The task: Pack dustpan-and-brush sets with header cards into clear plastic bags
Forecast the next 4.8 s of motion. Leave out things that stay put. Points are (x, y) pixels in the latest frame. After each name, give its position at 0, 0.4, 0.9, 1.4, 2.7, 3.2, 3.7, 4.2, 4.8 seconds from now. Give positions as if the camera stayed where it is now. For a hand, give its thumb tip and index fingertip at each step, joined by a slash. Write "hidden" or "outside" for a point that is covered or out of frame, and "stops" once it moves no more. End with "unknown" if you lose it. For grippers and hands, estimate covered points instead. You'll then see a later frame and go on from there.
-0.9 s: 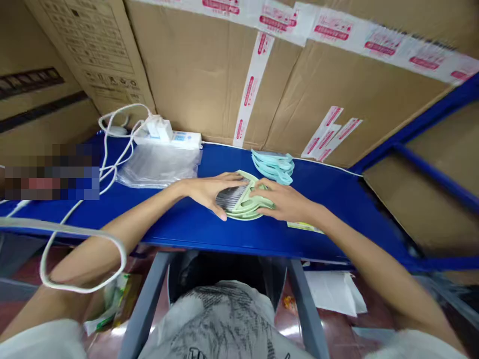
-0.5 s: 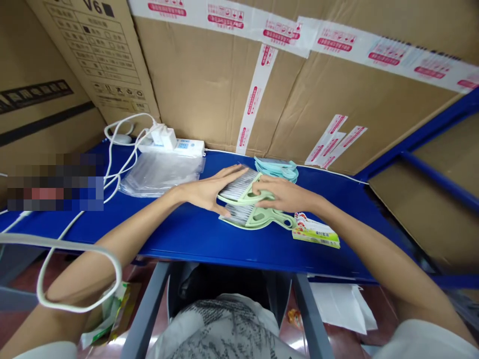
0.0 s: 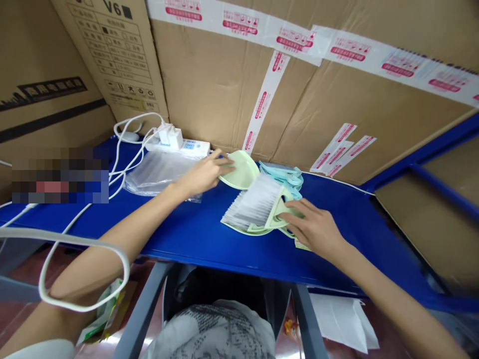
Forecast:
light green dustpan: (251, 228) (251, 228) (251, 228) (264, 210) (249, 174) (237, 164) (239, 161) (233, 159) (235, 162)
light green hand brushes: (262, 204) (257, 212) (304, 175) (301, 167) (347, 162) (280, 173) (277, 171) (271, 169) (270, 166)
left hand: (214, 174)/(236, 169) (216, 161)/(235, 143) (210, 174)/(212, 165) (253, 194)/(250, 185) (259, 202)/(261, 202) (229, 188)/(237, 181) (231, 188)/(244, 179) (229, 181)/(238, 174) (253, 191)/(265, 176)
right hand: (285, 220)/(280, 219) (276, 232)/(268, 229) (296, 203)/(299, 203) (287, 194)/(291, 181) (318, 180)/(320, 177) (270, 187)/(272, 181) (268, 185)/(269, 178) (252, 183)/(258, 181) (259, 173)/(259, 170)

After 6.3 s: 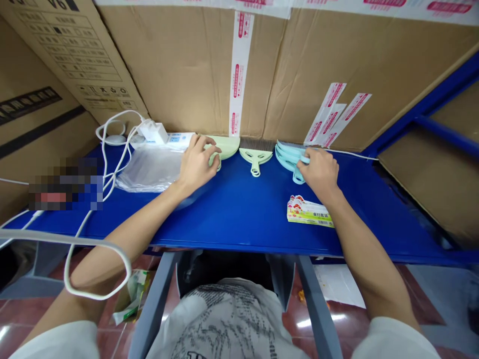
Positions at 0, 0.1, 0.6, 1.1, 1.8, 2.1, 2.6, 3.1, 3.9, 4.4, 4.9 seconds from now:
light blue dustpan: (293, 156) (293, 150) (228, 156) (215, 140) (245, 122) (265, 126) (248, 143) (255, 144) (248, 145) (253, 152) (265, 188)
light blue dustpan: (292, 163) (293, 158) (232, 166) (215, 156) (216, 148) (216, 137) (223, 135) (238, 138) (221, 132) (230, 132) (246, 141)
light blue hand brush: (293, 151) (295, 146) (228, 151) (214, 138) (231, 118) (249, 123) (237, 138) (259, 136) (275, 135) (262, 128) (264, 128)
light blue hand brush: hidden hidden hidden hidden (216, 145) (216, 136) (229, 133) (245, 133) (226, 130) (238, 133) (257, 132)
left hand: (216, 155)/(219, 154) (216, 154)/(219, 154) (234, 166)/(254, 164) (243, 168)/(242, 148) (234, 161)/(239, 155) (237, 160)/(238, 164) (247, 173)/(241, 161) (252, 182)/(243, 169) (250, 176)/(237, 162) (252, 185)/(243, 160) (256, 199)/(254, 157)
right hand: (301, 160)/(303, 158) (308, 155)/(309, 152) (269, 168)/(276, 181) (251, 183)/(249, 182) (268, 168)/(274, 179) (282, 159)/(290, 177) (237, 196)/(237, 195) (240, 195)/(247, 168) (240, 193)/(259, 168) (238, 205)/(249, 170) (241, 198)/(248, 168)

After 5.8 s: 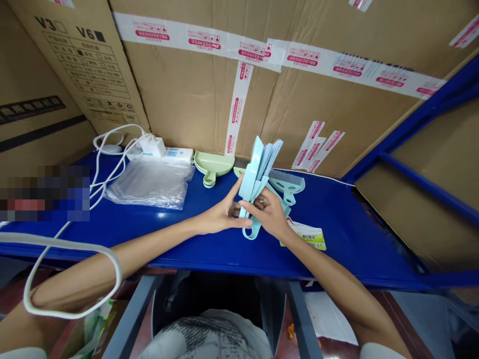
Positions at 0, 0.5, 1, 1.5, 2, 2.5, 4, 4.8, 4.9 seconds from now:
light blue dustpan: (258, 207) (258, 207) (258, 207) (258, 207) (252, 204) (236, 157) hidden hidden hidden
light blue dustpan: (251, 172) (236, 168) (248, 184) (260, 199) (255, 198) (234, 145) (214, 160) stops
light blue dustpan: (288, 184) (288, 184) (288, 184) (288, 184) (288, 184) (288, 184) (279, 180) (320, 137) (287, 142)
light blue hand brush: (266, 169) (278, 163) (340, 156) (330, 154) (312, 152) (290, 153) hidden hidden hidden
light blue hand brush: (261, 168) (265, 164) (354, 150) (347, 155) (311, 149) (279, 152) (243, 166) stops
light blue hand brush: (288, 182) (288, 182) (288, 182) (288, 182) (288, 182) (288, 182) (279, 176) (239, 158) (234, 156)
left hand: (252, 225)/(246, 174) (248, 214)/(246, 177) unknown
right hand: (238, 204)/(245, 199) (252, 189)/(258, 189) (307, 164)/(307, 169) (294, 169)/(295, 173) (281, 170)/(285, 165) (279, 174)/(279, 173) (277, 180)/(292, 171) (314, 172)/(312, 158) (287, 177)/(285, 168)

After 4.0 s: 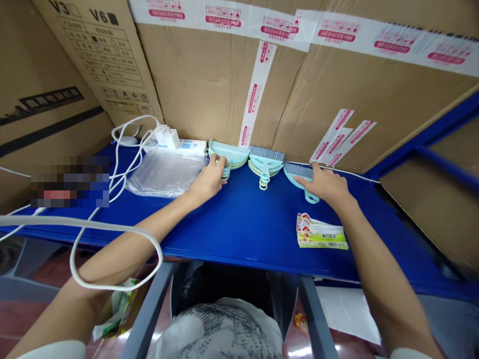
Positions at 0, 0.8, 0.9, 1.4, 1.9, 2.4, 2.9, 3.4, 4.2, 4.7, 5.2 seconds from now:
light blue dustpan: (299, 177) (355, 129) (316, 136) (223, 149) (226, 156) (230, 153) stops
light blue hand brush: (300, 173) (255, 152) (250, 149) (225, 138) (250, 143) (272, 147) (266, 158) stops
left hand: (221, 181)/(226, 168) (254, 190)/(258, 184) (265, 205)/(271, 188) (214, 159)/(210, 147) (228, 165)/(210, 145) (231, 167)/(226, 164) (228, 173)/(228, 161) (230, 169)/(229, 156) (230, 160)/(223, 150) (225, 176)/(229, 159) (240, 169)/(225, 142)
right hand: (295, 176)/(311, 166) (341, 168)/(338, 153) (310, 174)/(308, 164) (220, 141)/(227, 143) unknown

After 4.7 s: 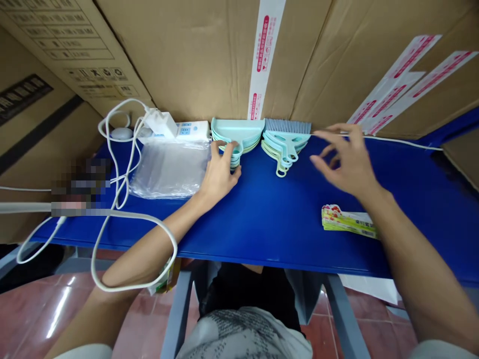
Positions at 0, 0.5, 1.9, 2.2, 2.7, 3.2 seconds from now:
stack of printed header cards: (349, 221) (349, 221) (335, 213) (330, 216) (327, 213) (338, 216)
left hand: (236, 166)/(238, 144) (254, 162)/(231, 127) (246, 171)/(252, 172) (250, 175)/(257, 174) (253, 178)/(258, 177) (241, 162)/(246, 161)
right hand: (315, 159)/(314, 138) (332, 165)/(330, 169) (343, 220)/(312, 202) (339, 224)/(305, 206) (335, 225)/(309, 214) (316, 208)/(302, 192)

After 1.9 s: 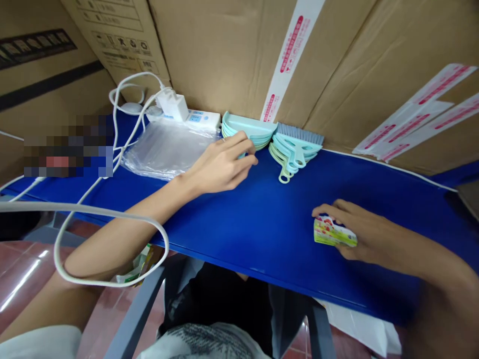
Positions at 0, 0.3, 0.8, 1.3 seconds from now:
left hand: (249, 165)/(254, 168) (252, 170)/(259, 170) (254, 173)/(260, 174) (246, 154)/(250, 155)
right hand: (342, 242)/(311, 216) (339, 244)/(303, 218) (334, 245)/(306, 227) (316, 221)/(303, 201)

